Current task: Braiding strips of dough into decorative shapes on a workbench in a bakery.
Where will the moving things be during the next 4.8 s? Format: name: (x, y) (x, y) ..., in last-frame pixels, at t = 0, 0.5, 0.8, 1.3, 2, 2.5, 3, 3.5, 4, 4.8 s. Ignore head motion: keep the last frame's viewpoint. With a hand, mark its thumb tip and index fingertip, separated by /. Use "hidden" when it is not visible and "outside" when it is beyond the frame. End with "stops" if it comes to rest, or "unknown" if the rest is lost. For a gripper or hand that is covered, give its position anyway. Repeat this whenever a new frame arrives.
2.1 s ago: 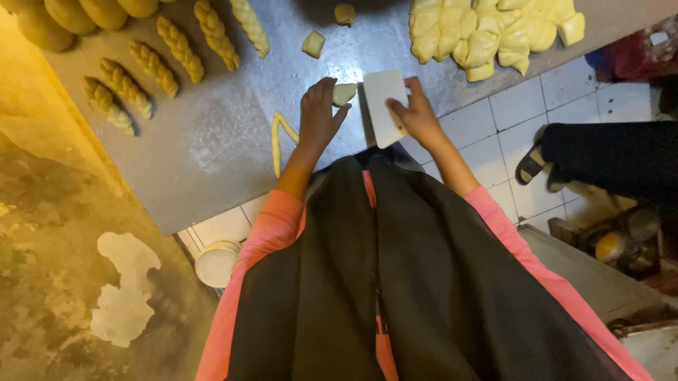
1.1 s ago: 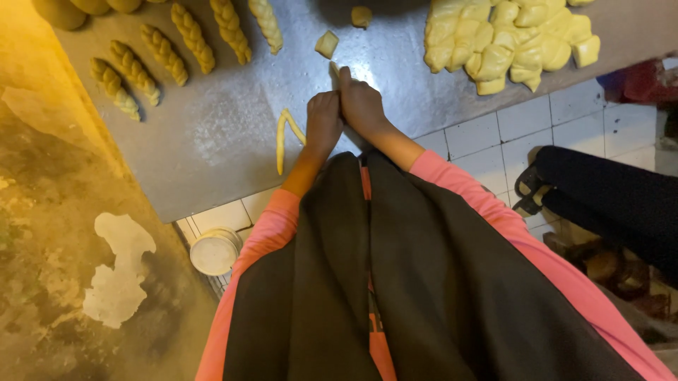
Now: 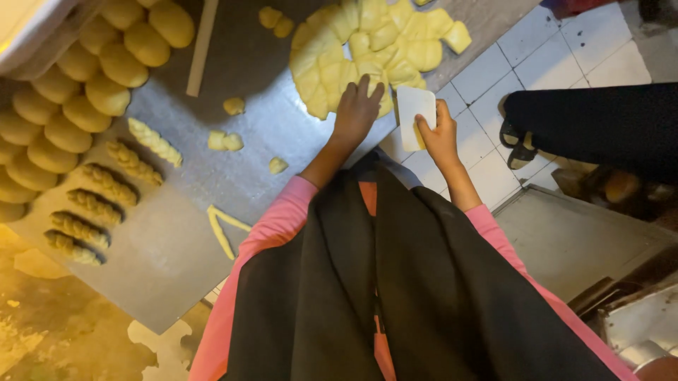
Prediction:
white plastic dough scraper: (415, 116) (378, 99) (355, 111) (336, 144) (298, 182) (272, 176) (254, 159) (297, 123) (365, 104) (365, 99)
oblong dough piece: (374, 93) (341, 110) (309, 135) (294, 155) (281, 168) (274, 159) (283, 149) (292, 139) (292, 139) (253, 128)
small dough piece: hidden hidden hidden hidden hidden hidden hidden (192, 169) (218, 146) (218, 146)
left hand: (378, 108)/(383, 85) (340, 128)/(334, 119) (306, 157)/(295, 155) (291, 169)/(284, 156) (269, 196)/(267, 174) (266, 192)/(264, 179) (255, 193)/(256, 176) (226, 156)/(214, 142) (265, 151)/(246, 125) (253, 149)/(252, 137)
right hand: (417, 115)/(424, 106) (382, 95)/(385, 83) (359, 108)/(362, 94) (340, 139)/(344, 129) (305, 174)/(308, 159) (274, 175)/(280, 152) (255, 165)/(260, 156) (298, 113)/(308, 87) (372, 94)/(373, 79) (373, 89)/(373, 76)

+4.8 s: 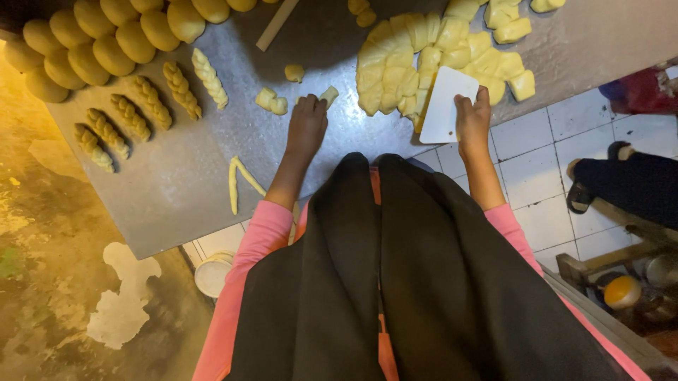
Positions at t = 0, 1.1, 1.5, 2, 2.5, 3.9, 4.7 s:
white plastic dough scraper: (448, 105) (457, 123) (472, 132) (479, 136) (473, 140) (410, 149) (368, 169)
small dough piece: (279, 106) (288, 71) (282, 66) (289, 74) stops
dough piece rolled into a strand: hidden hidden hidden hidden hidden (350, 139) (360, 156)
left hand: (322, 115)/(326, 104) (284, 71)/(283, 63) (300, 73)/(288, 48) (427, 127)/(450, 118) (410, 135)/(413, 133) (359, 148)/(356, 130) (359, 167)/(363, 155)
right hand: (460, 97)/(464, 86) (468, 118)/(473, 109) (480, 129)/(486, 122) (479, 133)/(487, 125) (474, 138)/(480, 128) (425, 144)/(425, 132) (387, 165)/(402, 143)

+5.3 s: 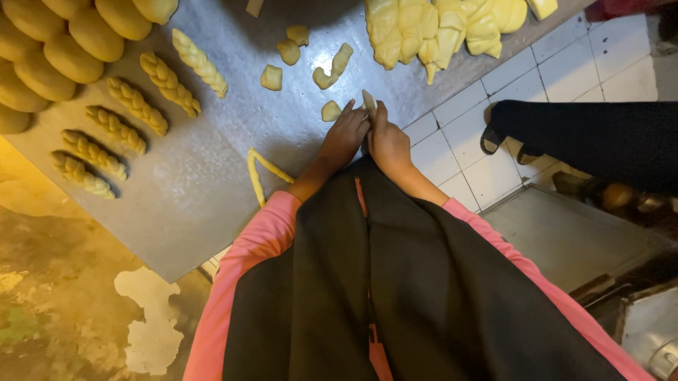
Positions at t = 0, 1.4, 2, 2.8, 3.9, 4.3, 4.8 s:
white plastic dough scraper: (369, 108) (398, 54) (373, 55) (364, 47) stops
dough piece rolled into a strand: (364, 117) (239, 183) hidden hidden hidden hidden (141, 219)
left hand: (363, 131)/(368, 123) (226, 173)/(233, 170) (180, 231)/(161, 222) (106, 252)/(73, 240) (124, 221)/(99, 202) (150, 221)/(129, 193) (160, 237)/(146, 210)
right hand: (372, 131)/(384, 101) (408, 57)/(401, 32) (367, 101)/(372, 79) (102, 217)/(90, 183) (93, 205)/(80, 172) (146, 237)/(126, 202) (158, 243)/(146, 209)

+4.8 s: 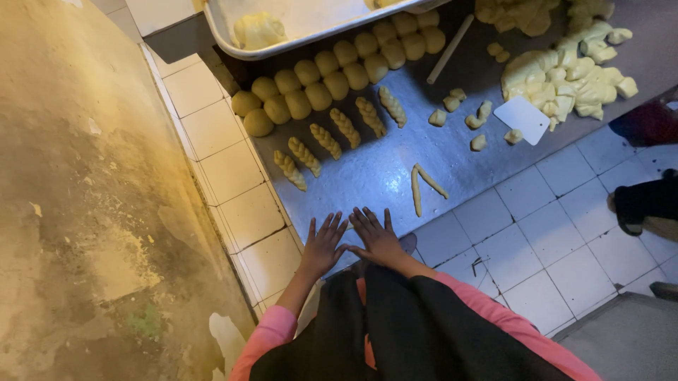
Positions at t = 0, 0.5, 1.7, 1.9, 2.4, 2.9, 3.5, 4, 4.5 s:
braided dough strands: (424, 185) (424, 185) (403, 197) (402, 191) (403, 197) (408, 199) (398, 187) (407, 186) (410, 186)
dough piece rolled into a strand: (349, 223) (336, 248) (416, 197) (415, 194) (428, 205) (428, 205) hidden hidden hidden
left hand: (349, 246)/(345, 219) (335, 249)/(323, 227) (410, 177)/(405, 167) (406, 173)/(396, 144) (409, 176)/(397, 155) (421, 221)/(406, 215) (401, 183)/(394, 184) (418, 196)/(411, 194) (446, 212)/(439, 198)
right hand: (350, 250)/(353, 216) (340, 247)/(337, 223) (417, 213)/(423, 211) (416, 214)/(426, 208) (434, 205)/(436, 197) (437, 190)/(433, 197) (418, 193)/(407, 190) (424, 195)/(429, 192) (435, 173)/(429, 178)

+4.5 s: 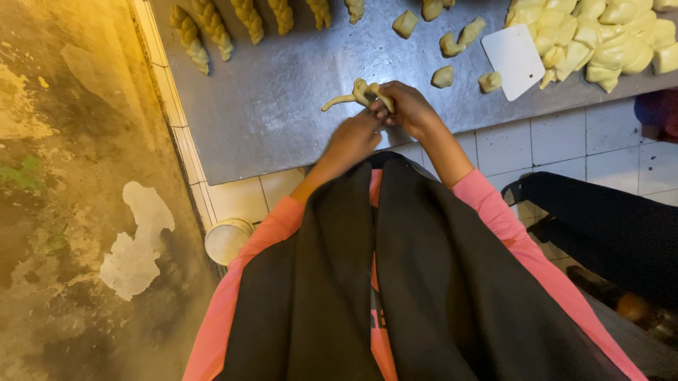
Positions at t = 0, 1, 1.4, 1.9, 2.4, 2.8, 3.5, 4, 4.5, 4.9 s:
left hand: (378, 139)/(379, 120) (378, 154)/(373, 132) (351, 134)/(345, 122) (362, 126)/(359, 121) (365, 143)/(370, 129) (366, 141)/(371, 130) (378, 137)/(376, 136) (356, 134)/(350, 122) (367, 135)/(367, 127) (366, 147)/(371, 131)
right hand: (386, 87)/(378, 91) (380, 111)/(378, 112) (365, 130)/(366, 124) (365, 136)/(370, 131) (376, 115)/(381, 113) (376, 112)/(378, 109) (377, 113)/(377, 113) (369, 135)/(372, 129) (380, 132)/(381, 124) (375, 126)/(377, 124)

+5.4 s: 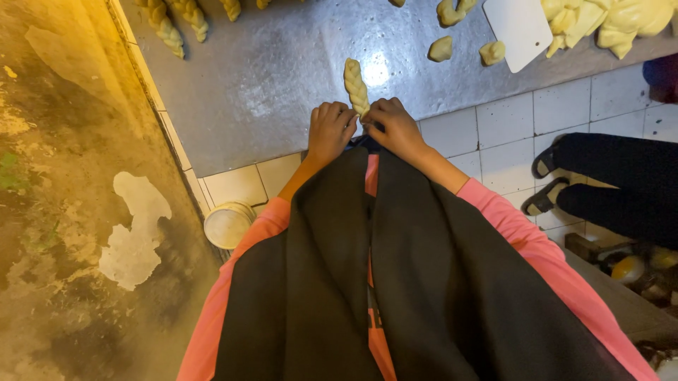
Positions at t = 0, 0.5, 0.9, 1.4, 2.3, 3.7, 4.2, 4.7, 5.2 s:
braided dough strands: (356, 87) (355, 88) (356, 88) (357, 91) (296, 86) (123, 69) stops
left hand: (355, 120)/(353, 113) (357, 132)/(360, 116) (359, 134)/(359, 127) (356, 136)/(356, 127) (285, 69)/(295, 59) (143, 80)/(143, 71) (143, 81)/(145, 74) (163, 89)/(156, 70) (211, 82)/(168, 54)
right hand: (369, 127)/(366, 120) (376, 136)/(366, 128) (372, 123)/(375, 120) (367, 123)/(382, 105) (325, 111)/(322, 80) outside (371, 13)/outside (323, 81)/(322, 44) outside

